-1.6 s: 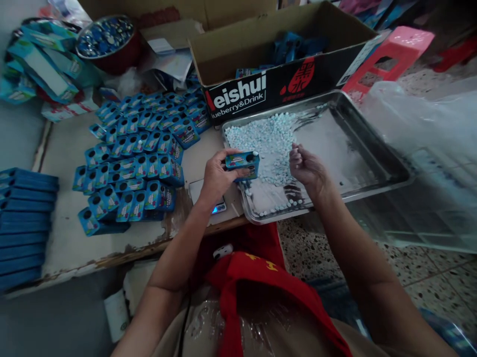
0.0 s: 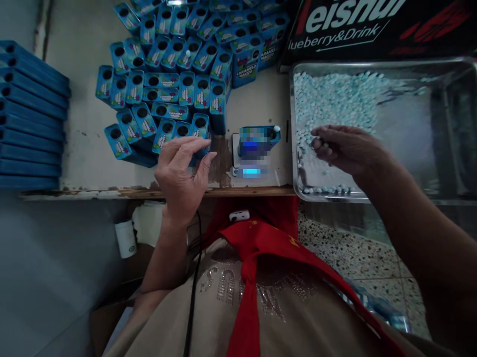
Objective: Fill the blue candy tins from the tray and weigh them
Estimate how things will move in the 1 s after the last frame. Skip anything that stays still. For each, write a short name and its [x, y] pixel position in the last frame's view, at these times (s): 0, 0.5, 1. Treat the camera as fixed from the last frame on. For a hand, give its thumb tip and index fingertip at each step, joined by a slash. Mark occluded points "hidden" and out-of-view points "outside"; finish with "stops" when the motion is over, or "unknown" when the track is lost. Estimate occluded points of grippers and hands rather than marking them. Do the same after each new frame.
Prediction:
left hand: [212, 153]/[211, 144] [231, 154]/[230, 141] [225, 158]/[225, 148]
right hand: [312, 133]/[314, 135] [286, 120]/[295, 120] [272, 130]/[275, 132]

